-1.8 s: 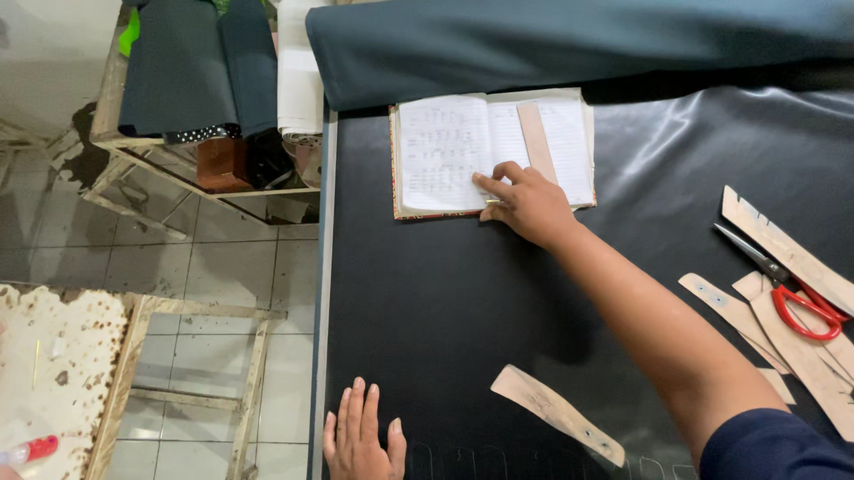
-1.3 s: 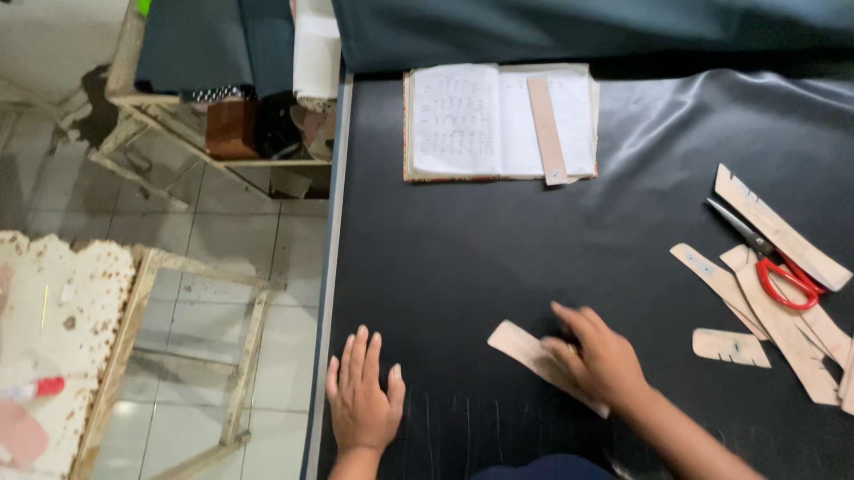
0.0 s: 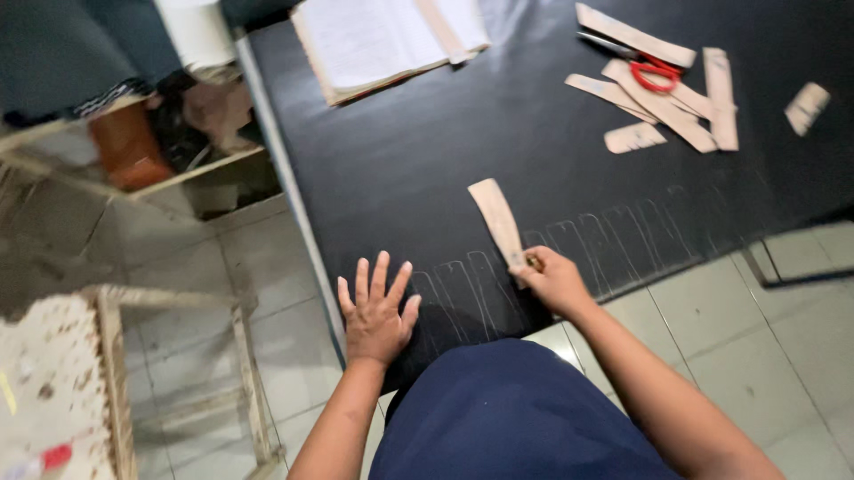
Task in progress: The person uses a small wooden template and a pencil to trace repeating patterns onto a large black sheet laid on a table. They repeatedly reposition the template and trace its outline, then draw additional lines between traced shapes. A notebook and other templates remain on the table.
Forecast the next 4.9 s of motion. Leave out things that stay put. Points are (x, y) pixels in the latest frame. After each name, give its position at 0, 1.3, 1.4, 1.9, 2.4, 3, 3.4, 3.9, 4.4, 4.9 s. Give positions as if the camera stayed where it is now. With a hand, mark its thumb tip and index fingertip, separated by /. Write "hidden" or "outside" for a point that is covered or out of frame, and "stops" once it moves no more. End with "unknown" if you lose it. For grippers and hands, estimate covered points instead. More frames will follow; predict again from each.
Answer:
tapered beige template with two holes: (499, 225) (413, 234) (447, 227) (591, 220) (579, 222) stops
thin gold pencil: (532, 263) (453, 264) (483, 258) (625, 262) (756, 202) (762, 193) (740, 194) (700, 205) (665, 218) (619, 239)
left hand: (417, 300)/(405, 266) (354, 302)/(333, 282) (353, 301)/(340, 279) (338, 299)/(326, 281) (322, 312)/(300, 299) (332, 330)/(307, 318) (335, 329)/(309, 316) (341, 324)/(318, 310) (349, 319)/(325, 306) (352, 320)/(327, 307)
right hand: (517, 266)/(524, 257) (443, 272)/(446, 268) (474, 265)/(478, 264) (606, 256)/(609, 255) (739, 198)/(759, 185) (748, 190)/(758, 173) (726, 196)/(732, 179) (687, 208)/(694, 189) (652, 221)/(658, 200) (614, 243)/(613, 225)

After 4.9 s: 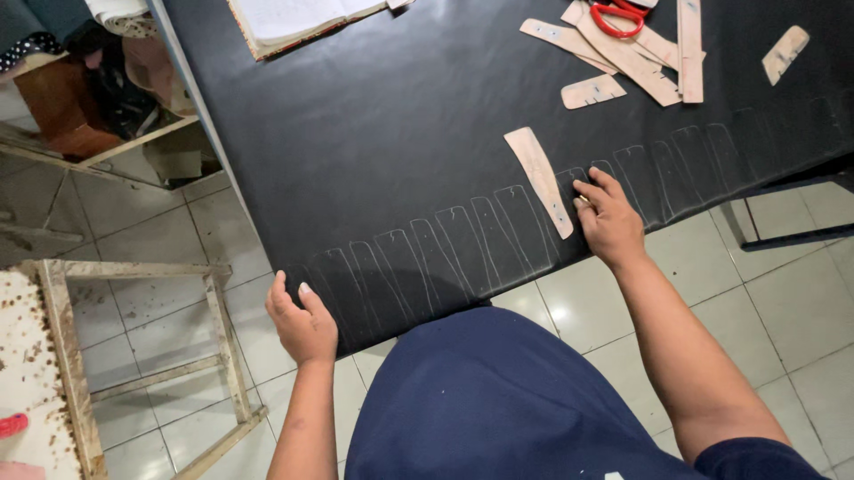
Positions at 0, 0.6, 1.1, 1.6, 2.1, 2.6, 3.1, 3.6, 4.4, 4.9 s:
tapered beige template with two holes: (540, 180) (540, 180) (540, 180) (540, 180) (540, 180) (552, 170) (444, 204) (354, 215) (353, 245) (325, 241)
thin gold pencil: (583, 199) (528, 230) (477, 251) (418, 273) (361, 286) (565, 162) (454, 161) (409, 187) (415, 231) (377, 242)
left hand: (305, 288)/(279, 275) (308, 285)/(282, 271) (306, 285)/(268, 279) (292, 296)/(273, 289) (297, 297)/(295, 289) (286, 282)/(290, 278) (283, 275)/(288, 270) (267, 299)/(258, 289) (284, 277)/(276, 261) (278, 263)/(273, 250)
right hand: (578, 203)/(578, 184) (522, 233)/(521, 212) (474, 255)/(468, 233) (418, 278)/(412, 256) (363, 295)/(347, 273) (538, 169)/(574, 147) (448, 185)/(455, 187) (383, 200)/(386, 199) (399, 245)/(399, 236) (368, 260)/(373, 262)

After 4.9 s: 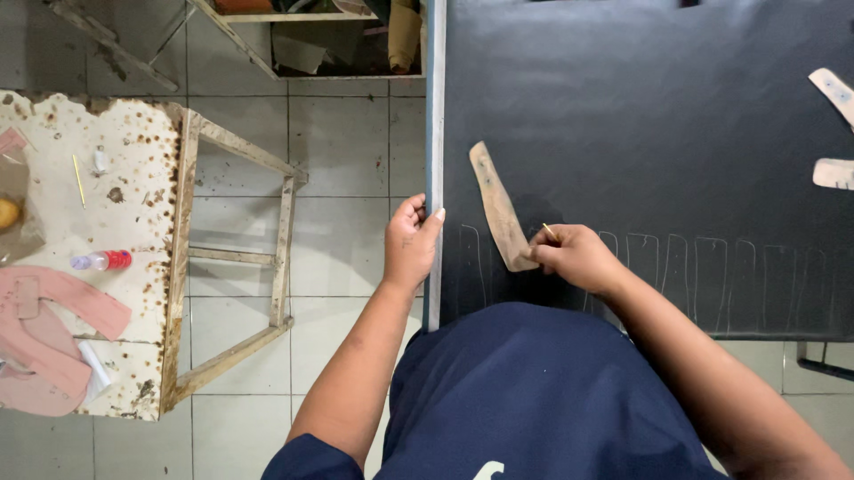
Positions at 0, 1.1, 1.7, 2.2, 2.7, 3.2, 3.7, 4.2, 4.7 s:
tapered beige template with two holes: (498, 209) (472, 155) (470, 154) (471, 152) (470, 152) (470, 152) (471, 153) (471, 149) (475, 128)
thin gold pencil: (548, 232) (504, 191) (507, 183) (506, 183) (506, 185) (505, 186) (505, 188) (503, 150) (458, 171)
left hand: (441, 211)/(435, 196) (449, 201)/(441, 186) (455, 199)/(442, 183) (457, 198)/(436, 177) (456, 202)/(455, 166) (456, 202)/(453, 167) (458, 203)/(456, 168) (488, 197)/(481, 168) (511, 226)/(505, 203)
right hand: (532, 246)/(532, 250) (484, 207)/(495, 202) (490, 207)/(488, 163) (489, 206)/(488, 161) (489, 206)/(488, 162) (489, 207)/(487, 162) (489, 209)/(487, 164) (497, 159)/(502, 149) (451, 166)/(457, 165)

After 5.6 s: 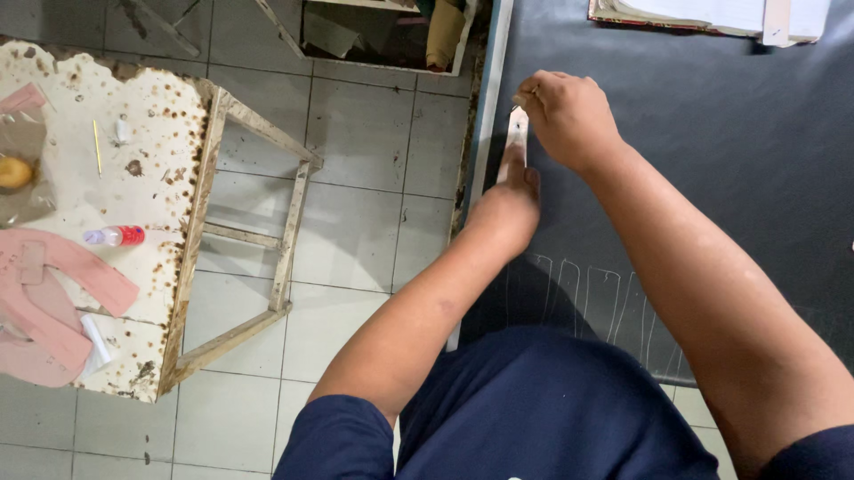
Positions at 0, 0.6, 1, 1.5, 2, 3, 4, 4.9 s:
tapered beige template with two holes: (514, 149) (515, 173) (516, 174) (516, 175) (515, 173) (515, 175) (463, 141) (548, 168)
thin gold pencil: (522, 99) (538, 117) (535, 237) (531, 249) (511, 220) (531, 123) (609, 192) (570, 188)
left hand: (528, 180)/(507, 151) (509, 213)/(512, 162) (509, 224)/(508, 173) (511, 226)/(519, 167) (509, 180)/(520, 172) (497, 189)/(515, 173) (449, 182)/(445, 155) (530, 218)/(533, 164)
right hand: (518, 94)/(521, 92) (542, 115)/(543, 113) (540, 242)/(538, 234) (530, 254)/(529, 247) (507, 226)/(507, 221) (537, 123)/(541, 117) (601, 197)/(584, 190) (549, 199)/(561, 184)

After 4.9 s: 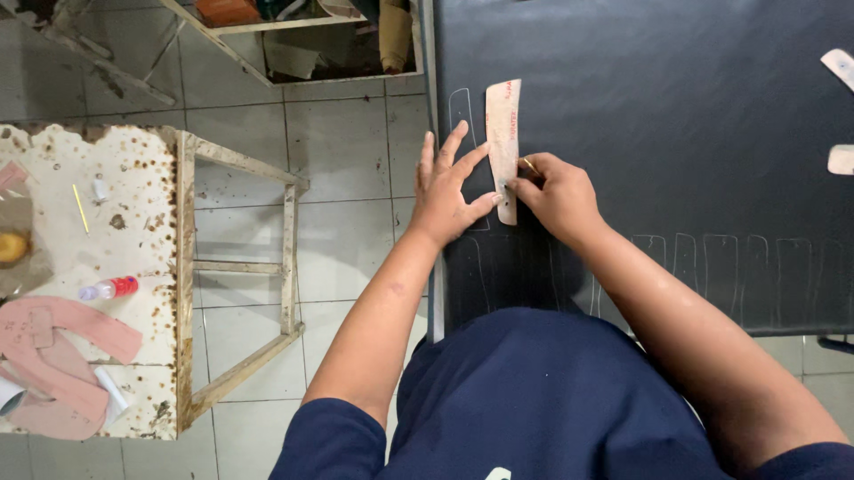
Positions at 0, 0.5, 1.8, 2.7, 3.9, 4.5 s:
thin gold pencil: (530, 165) (529, 174) (523, 177) (499, 156) (525, 79) (520, 218)
left hand: (497, 201)/(489, 148) (498, 211)/(489, 161) (493, 204)/(488, 167) (519, 211)/(497, 175) (502, 189)/(509, 165) (502, 206)/(504, 171)
right hand: (511, 180)/(521, 162) (513, 199)/(518, 167) (512, 200)/(513, 161) (495, 148)/(498, 145) (528, 77)/(526, 72) (529, 225)/(524, 217)

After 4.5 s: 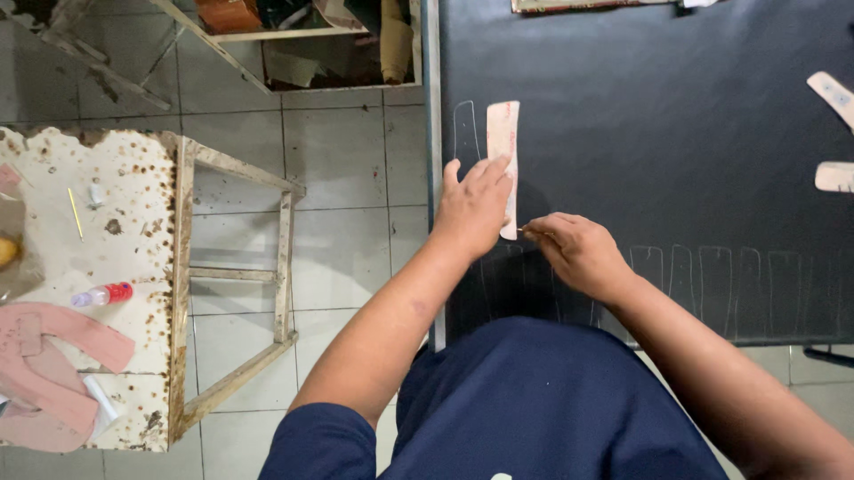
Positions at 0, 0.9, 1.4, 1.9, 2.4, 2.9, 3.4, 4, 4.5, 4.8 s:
tapered beige template with two holes: (504, 163) (505, 165) (505, 168) (506, 167) (489, 139) (541, 205) (540, 172) stops
thin gold pencil: (524, 229) (505, 193) (524, 196) (522, 217) (581, 212) (594, 193) (563, 197) stops
left hand: (506, 218)/(509, 183) (493, 175)/(501, 180) (496, 179)/(499, 173) (494, 177)/(502, 176) (486, 190)/(458, 145) (494, 187)/(499, 184) (522, 216)/(524, 169) stops
right hand: (533, 237)/(528, 229) (505, 195)/(502, 188) (522, 196)/(525, 188) (525, 223)/(522, 214) (581, 211)/(567, 210) (594, 192)/(569, 204) (545, 204)/(559, 193) (554, 216)/(550, 193) stops

